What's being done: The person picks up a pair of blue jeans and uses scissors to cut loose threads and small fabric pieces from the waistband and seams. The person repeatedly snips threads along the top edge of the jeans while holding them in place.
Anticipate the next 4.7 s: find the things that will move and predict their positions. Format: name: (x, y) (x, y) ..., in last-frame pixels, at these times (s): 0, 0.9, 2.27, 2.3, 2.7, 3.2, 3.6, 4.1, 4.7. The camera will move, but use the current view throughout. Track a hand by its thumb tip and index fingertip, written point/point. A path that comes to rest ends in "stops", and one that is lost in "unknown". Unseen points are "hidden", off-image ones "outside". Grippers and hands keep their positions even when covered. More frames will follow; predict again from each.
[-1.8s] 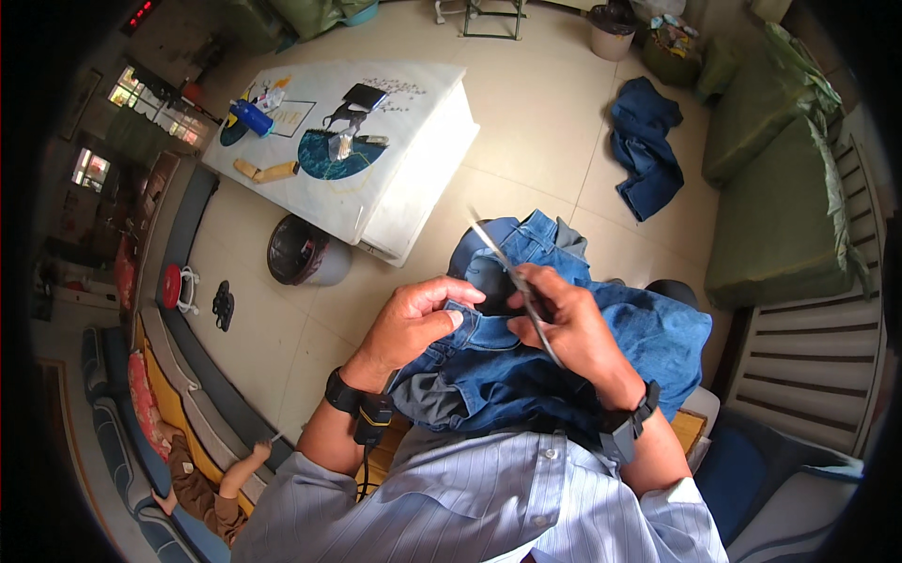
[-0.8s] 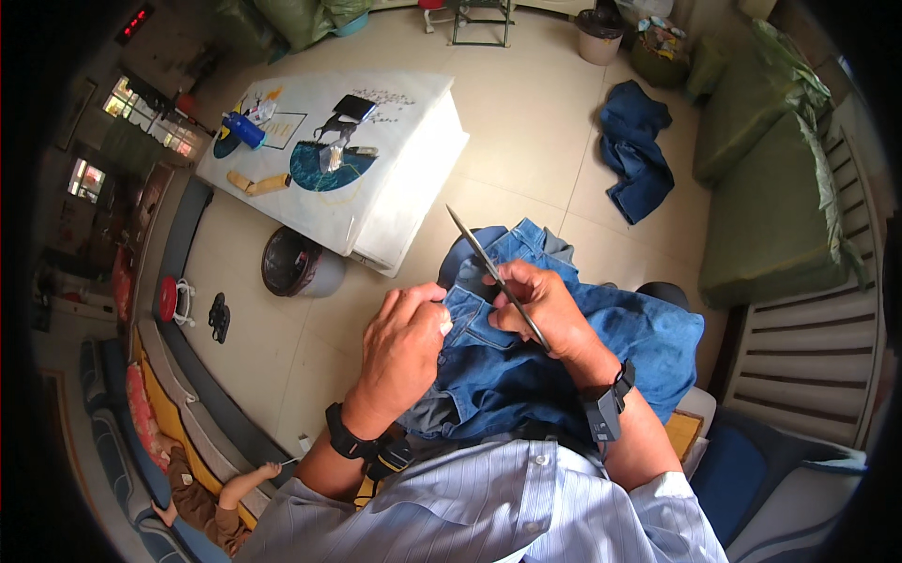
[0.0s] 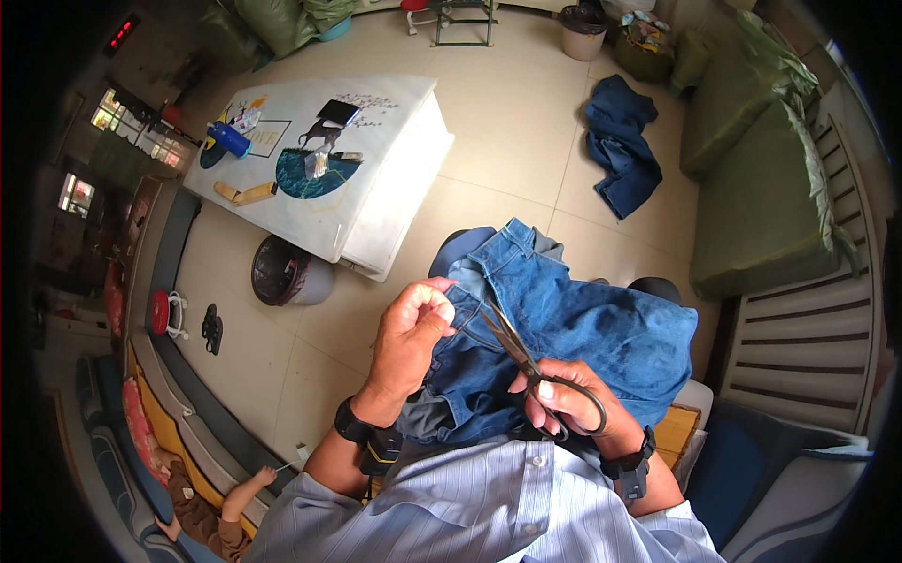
dark metal scissors: (528, 369) (518, 374) (517, 380) (519, 380) (524, 377) (526, 376) (527, 376) (528, 375) (512, 380)
left hand: (448, 308)/(448, 308) (446, 308)/(446, 310) (437, 314)/(438, 318) (434, 312)/(435, 316) (374, 287)/(370, 281) (462, 326)/(449, 320) (446, 323)/(434, 317) (457, 318)/(452, 316) (447, 323)/(443, 323)
right hand: (539, 386)/(517, 392) (524, 390)/(509, 402) (519, 398)/(510, 406) (521, 400)/(511, 408) (524, 403)/(514, 402) (524, 402)/(514, 399) (523, 400)/(516, 397) (522, 398)/(516, 396) (508, 414)/(502, 404)

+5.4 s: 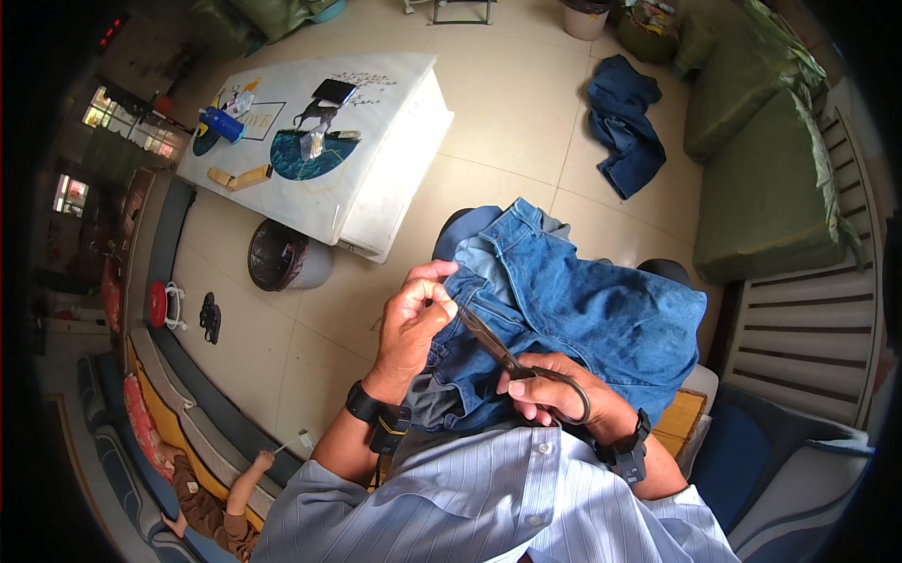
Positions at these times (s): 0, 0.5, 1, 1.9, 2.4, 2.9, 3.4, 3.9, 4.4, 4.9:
blue jeans with gray pocket lining: (550, 315) (549, 316) (550, 316) (534, 327) (525, 346) (537, 342) (542, 337) (560, 348) (578, 325) (566, 321)
dark metal scissors: (513, 366) (514, 366) (514, 367) (663, 317) (598, 323) (676, 346) (695, 340) (806, 318) (720, 309) (671, 217)
left hand: (450, 308)/(446, 311) (451, 309)/(447, 310) (451, 308)/(447, 309) (413, 343)/(416, 331) (401, 342)/(399, 304) (402, 318)/(401, 285) (426, 323)/(436, 298) (417, 362)/(428, 317) (470, 380)/(480, 347) (498, 399)/(504, 374)
right hand: (513, 384)/(509, 398) (516, 381)/(509, 397) (517, 383)/(510, 398) (627, 358)/(637, 315) (605, 357)/(603, 327) (654, 372)/(686, 332) (666, 370)/(685, 339) (775, 342)/(798, 303) (726, 317)/(724, 318) (662, 247)/(667, 231)

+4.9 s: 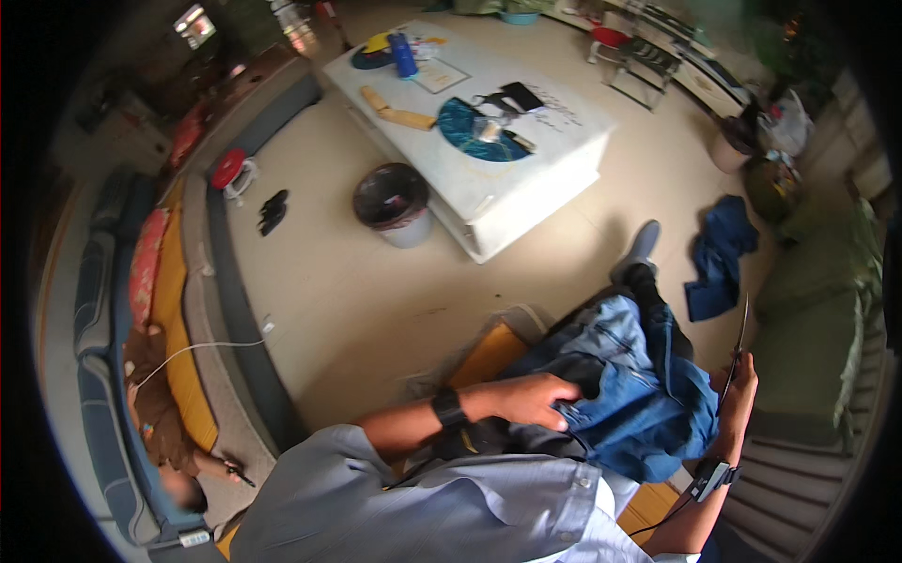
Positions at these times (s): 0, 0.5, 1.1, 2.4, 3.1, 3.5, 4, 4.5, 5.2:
blue jeans with gray pocket lining: (627, 394) (613, 384) (617, 378) (636, 358) (647, 365) (639, 366) stops
dark metal scissors: (737, 355) (718, 330) (693, 299) (609, 387) (613, 391) (612, 409) (600, 417) stops
left hand: (559, 429)/(571, 411) (578, 442)/(592, 423) (573, 437)/(593, 418) (559, 341)/(563, 328) (566, 375)/(574, 357) (557, 366)/(558, 357) (553, 363)/(554, 364) stops
right hand: (720, 373)/(729, 363) (662, 337)/(658, 321) (685, 325)/(685, 314) (590, 405)/(600, 378) (599, 404)/(593, 389) (605, 421)/(592, 412) (612, 421)/(584, 441) (607, 420)/(581, 442) (604, 422)/(577, 445)

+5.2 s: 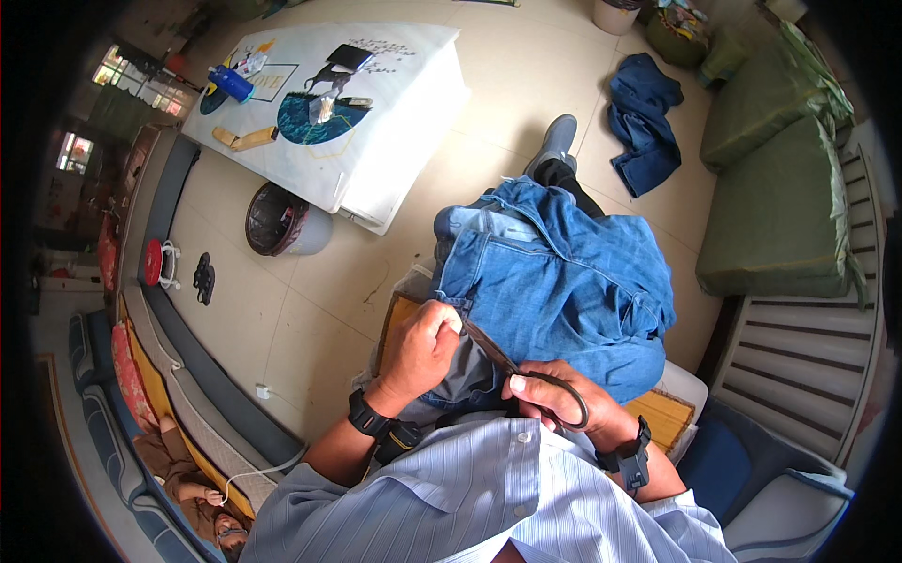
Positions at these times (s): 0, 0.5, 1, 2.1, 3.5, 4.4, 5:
dark metal scissors: (510, 369) (511, 372) (533, 366) (529, 366) (521, 358) stops
left hand: (450, 325)/(450, 324) (452, 324)/(452, 325) (403, 302)/(401, 290) (454, 311)/(456, 307) (450, 309)/(459, 298) (455, 304)/(453, 302) (459, 308)/(459, 302)
right hand: (515, 377)/(509, 404) (513, 388)/(509, 405) (529, 398)/(523, 390) (530, 398)/(520, 388) (522, 382)/(512, 384) (521, 378)/(513, 383) (516, 372)/(509, 383)

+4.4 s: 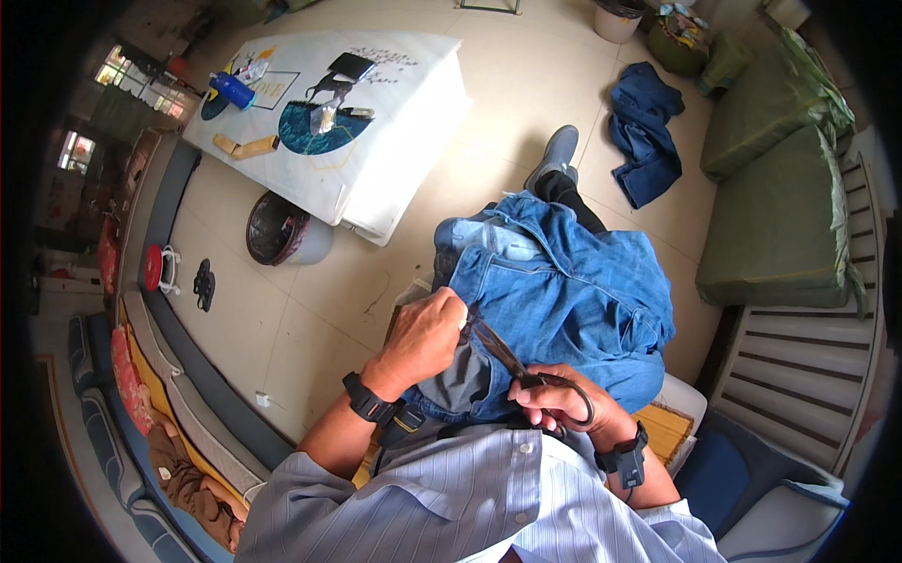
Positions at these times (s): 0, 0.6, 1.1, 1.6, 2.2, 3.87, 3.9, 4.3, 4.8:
left hand: (457, 320)/(455, 319) (461, 324)/(460, 318) (461, 325)/(458, 320) (461, 325)/(459, 318) (449, 322)/(446, 314) (456, 344)/(449, 332) stops
right hand: (522, 394)/(514, 399) (517, 388)/(510, 399) (511, 382)/(505, 403) (510, 378)/(504, 402) (511, 390)/(506, 408) (524, 415)/(511, 415) (524, 415)/(511, 416) (520, 409)/(507, 412) (520, 407)/(506, 413)

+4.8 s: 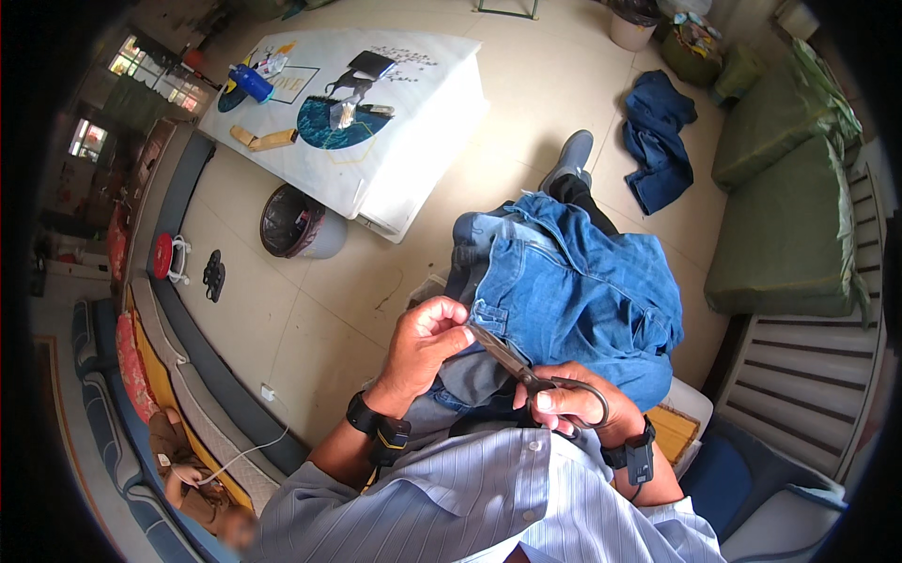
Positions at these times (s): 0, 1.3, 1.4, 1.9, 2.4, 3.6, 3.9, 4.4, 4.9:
dark metal scissors: (528, 377) (547, 365) (544, 368) (541, 363) (545, 362) (551, 352) (555, 352) (548, 353) (532, 353)
left hand: (471, 333)/(466, 321) (471, 327)/(467, 299) (471, 326)/(467, 299) (473, 318)/(467, 294) (472, 321)/(467, 299) (479, 327)/(476, 294) (478, 326)/(477, 293) (475, 322)/(473, 296) (465, 313)/(462, 296)
right hand: (536, 400)/(520, 407) (543, 394)/(529, 383) (544, 396)/(529, 388) (544, 391)/(531, 386) (551, 391)/(535, 381) (562, 378)/(551, 377) (566, 377)/(553, 377) (560, 373)/(544, 377) (534, 371)/(529, 378)

